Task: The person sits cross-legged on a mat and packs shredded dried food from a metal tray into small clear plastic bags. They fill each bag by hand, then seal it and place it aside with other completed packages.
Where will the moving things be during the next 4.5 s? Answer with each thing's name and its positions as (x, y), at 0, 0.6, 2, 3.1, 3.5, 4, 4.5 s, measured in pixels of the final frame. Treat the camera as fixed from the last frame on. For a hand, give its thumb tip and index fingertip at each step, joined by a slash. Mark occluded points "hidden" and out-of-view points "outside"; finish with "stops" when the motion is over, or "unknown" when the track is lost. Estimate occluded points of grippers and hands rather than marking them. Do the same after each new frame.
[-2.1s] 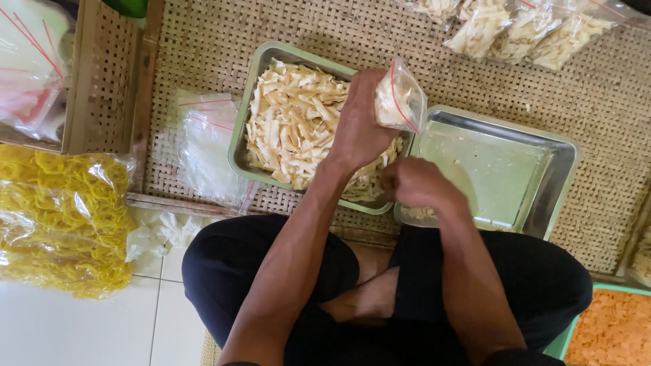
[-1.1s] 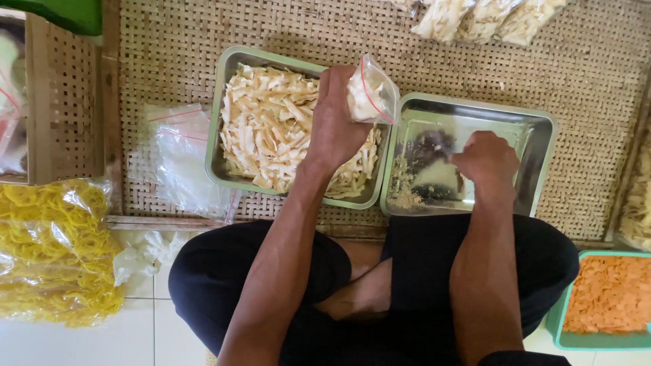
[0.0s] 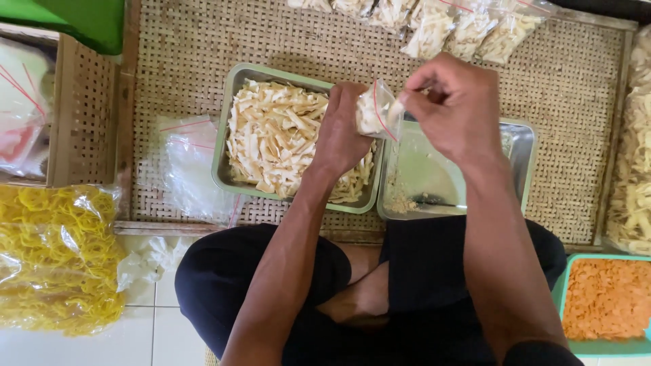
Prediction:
small clear zip bag of dried food strips: (377, 112) (350, 94) (372, 111) (350, 94) (351, 94) (357, 98) (369, 111)
left hand: (375, 129)/(367, 93) (360, 113)/(340, 78) (359, 133)/(364, 94) (353, 117)/(336, 77) (352, 117)/(336, 78) (350, 121)/(342, 82) (359, 134)/(360, 94)
right hand: (403, 89)/(407, 94) (356, 150)/(360, 132) (390, 112)/(387, 108) (362, 142)/(360, 144) (358, 144)/(356, 139) (422, 96)/(430, 88) (387, 109)/(378, 108)

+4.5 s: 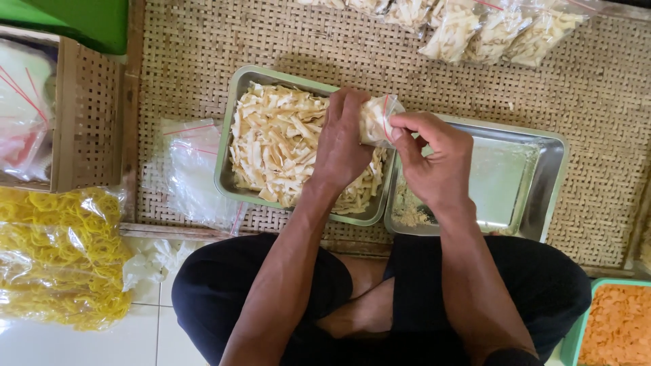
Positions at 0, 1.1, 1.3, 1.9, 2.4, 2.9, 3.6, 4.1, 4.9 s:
small clear zip bag of dried food strips: (379, 120) (351, 100) (352, 99) (365, 105) (383, 121) (356, 101) (357, 100) (366, 106) (376, 114)
left hand: (367, 143)/(370, 102) (365, 122)/(337, 81) (365, 121)/(336, 82) (365, 131)/(350, 88) (376, 145)/(374, 103) (383, 127)/(350, 89) (371, 122)/(346, 87) (370, 129)/(352, 89) (375, 139)/(366, 96)
right hand: (396, 126)/(385, 126) (375, 136)/(379, 132) (366, 150)/(366, 145) (413, 113)/(417, 109) (400, 115)/(398, 120) (384, 152)/(383, 149) (375, 159)/(377, 159) (409, 147)/(414, 133) (394, 123)/(393, 122)

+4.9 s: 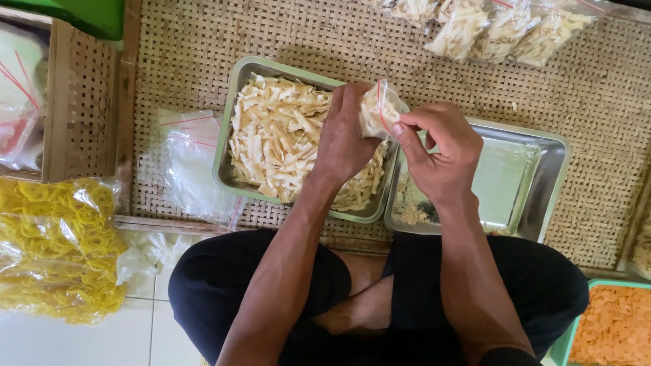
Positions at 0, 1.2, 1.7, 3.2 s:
small clear zip bag of dried food strips: (381, 110) (402, 187) (457, 277) (410, 131)
left hand: (379, 136)/(371, 91) (413, 213)/(384, 168) (467, 305)/(446, 231) (399, 111)/(395, 119)
right hand: (401, 120)/(401, 119) (422, 214)/(419, 209) (478, 265)/(482, 280) (429, 118)/(425, 124)

